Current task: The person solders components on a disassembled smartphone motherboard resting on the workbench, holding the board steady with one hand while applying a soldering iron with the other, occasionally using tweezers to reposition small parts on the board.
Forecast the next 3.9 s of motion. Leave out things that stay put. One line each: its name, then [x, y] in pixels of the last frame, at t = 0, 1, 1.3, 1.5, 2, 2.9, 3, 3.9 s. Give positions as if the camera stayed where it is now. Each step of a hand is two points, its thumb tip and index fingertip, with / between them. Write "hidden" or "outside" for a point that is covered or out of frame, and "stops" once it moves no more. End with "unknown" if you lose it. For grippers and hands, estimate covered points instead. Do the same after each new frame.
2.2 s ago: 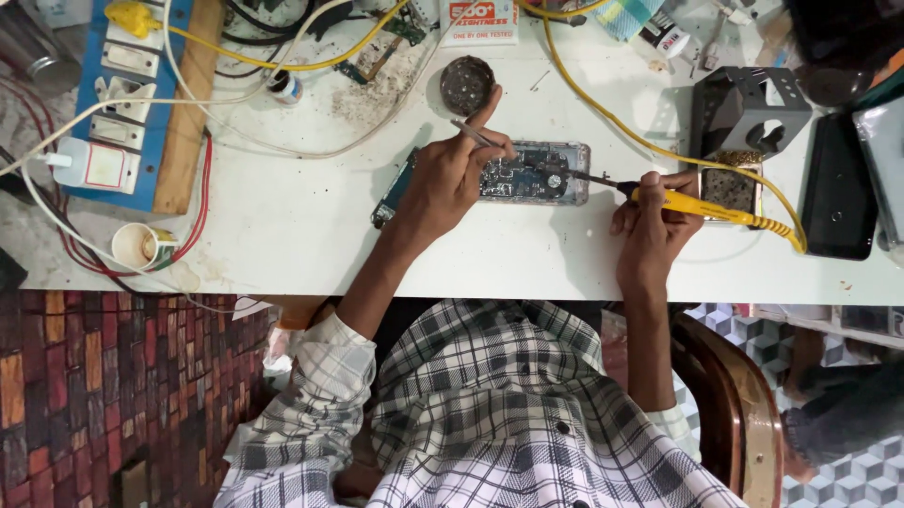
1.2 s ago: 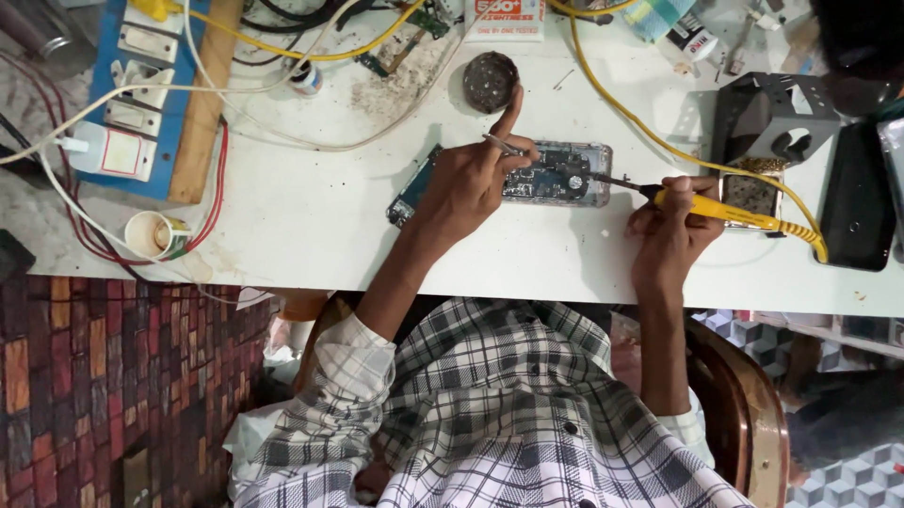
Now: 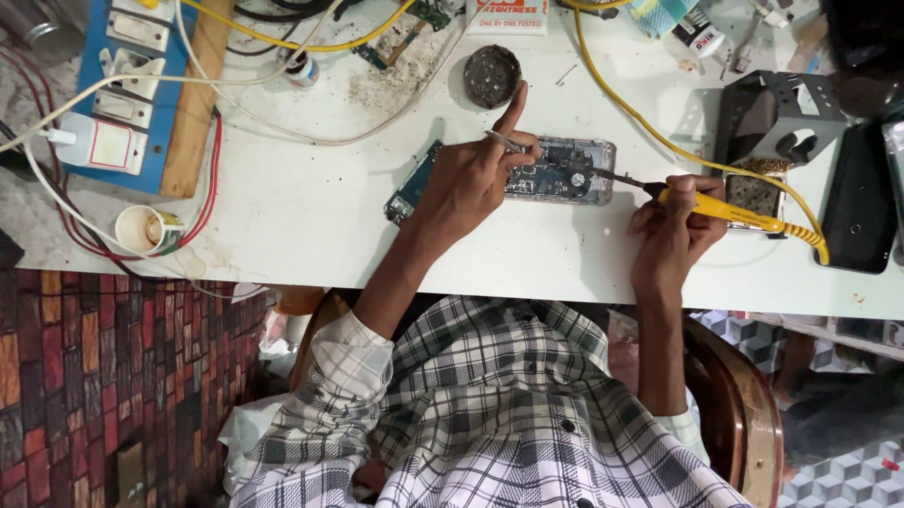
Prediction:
metal tweezers: [517, 147] [516, 148] [516, 145] [517, 146] [516, 146] [509, 142] [508, 140] [499, 137]

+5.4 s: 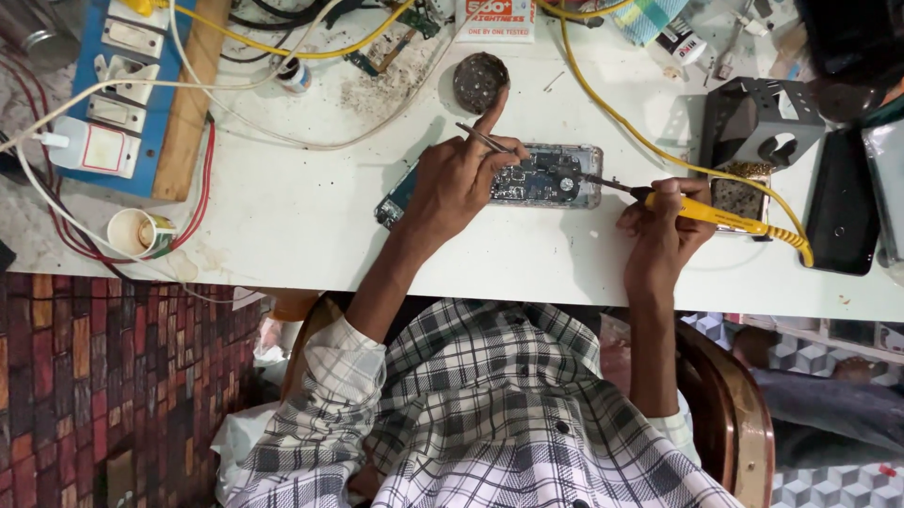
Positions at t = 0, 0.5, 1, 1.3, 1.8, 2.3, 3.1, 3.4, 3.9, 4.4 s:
left hand: [504, 151]/[499, 87] [510, 150]/[500, 87] [512, 151]/[498, 87] [508, 144]/[498, 81] [506, 151]/[497, 82] [512, 153]/[500, 83] [513, 156]/[509, 89] [517, 156]/[508, 90] stops

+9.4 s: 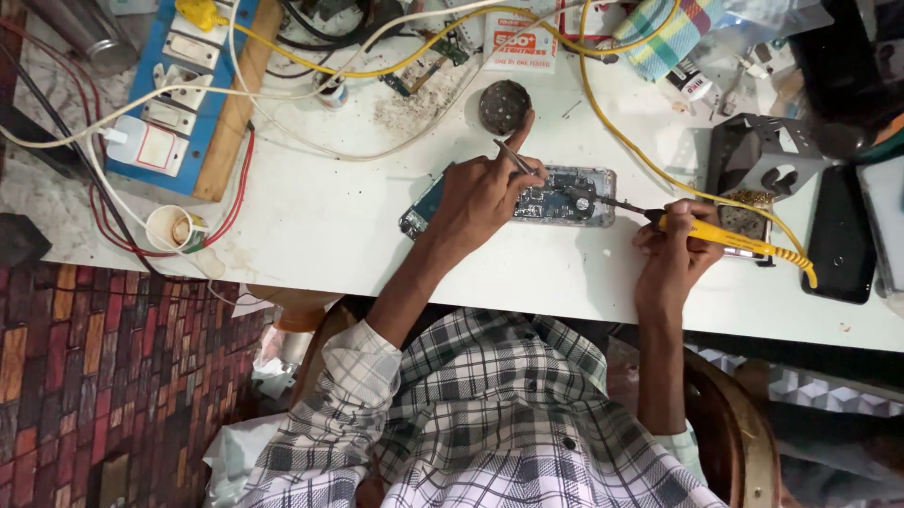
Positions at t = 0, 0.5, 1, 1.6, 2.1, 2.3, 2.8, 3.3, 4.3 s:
yellow soldering iron: [691, 227] [700, 225] [697, 235] [699, 235] [711, 247] [715, 252] [710, 250] [716, 253] [718, 257]
metal tweezers: [521, 165] [518, 163] [518, 168] [478, 176] [528, 178] [566, 131] [499, 133] [540, 154] [519, 160]
opened smartphone with exposed motherboard: [561, 196] [561, 196] [561, 196] [563, 199] [592, 201] [585, 206] [575, 174] [584, 186] [584, 186]
left hand: [540, 176]/[529, 106] [538, 177]/[523, 108] [532, 179]/[521, 113] [496, 181]/[470, 122] [547, 183]/[513, 113] [590, 141]/[563, 58] [524, 127]/[478, 68] [554, 176]/[556, 144] [529, 169]/[545, 160]
right hand: [681, 208]/[680, 209] [707, 219]/[694, 212] [704, 217]/[682, 223] [696, 215]/[688, 222] [723, 233]/[705, 240] [734, 239]/[707, 244] [720, 231]/[703, 239] [751, 250]/[712, 251] [744, 249]/[714, 242]

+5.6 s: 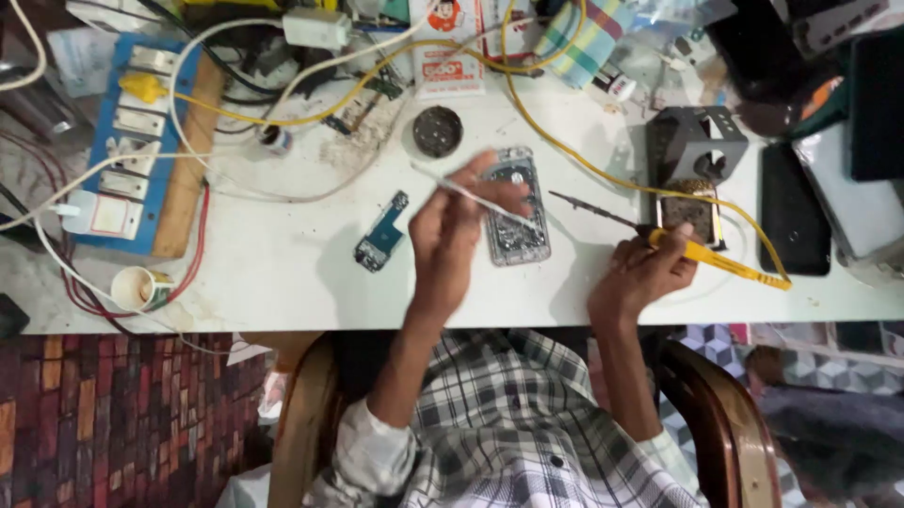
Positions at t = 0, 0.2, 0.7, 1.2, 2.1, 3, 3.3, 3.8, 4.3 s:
metal tweezers: [477, 199] [481, 226] [494, 172] [509, 180] [495, 167] [475, 223] [487, 155] [492, 154] [491, 129]
left hand: [469, 197]/[487, 159] [485, 232]/[508, 202] [504, 178]/[514, 182] [513, 185]/[525, 171] [508, 172]/[517, 160] [478, 219]/[471, 174] [514, 169]/[496, 153] [517, 191]/[488, 158] [496, 136]/[480, 111]
right hand: [690, 226]/[662, 245] [693, 228]/[663, 240] [694, 234]/[663, 243] [693, 235]/[659, 241] [693, 231]/[661, 238] [708, 243]/[675, 249] [710, 239]/[676, 247] [705, 237]/[669, 243] [699, 236]/[665, 246]

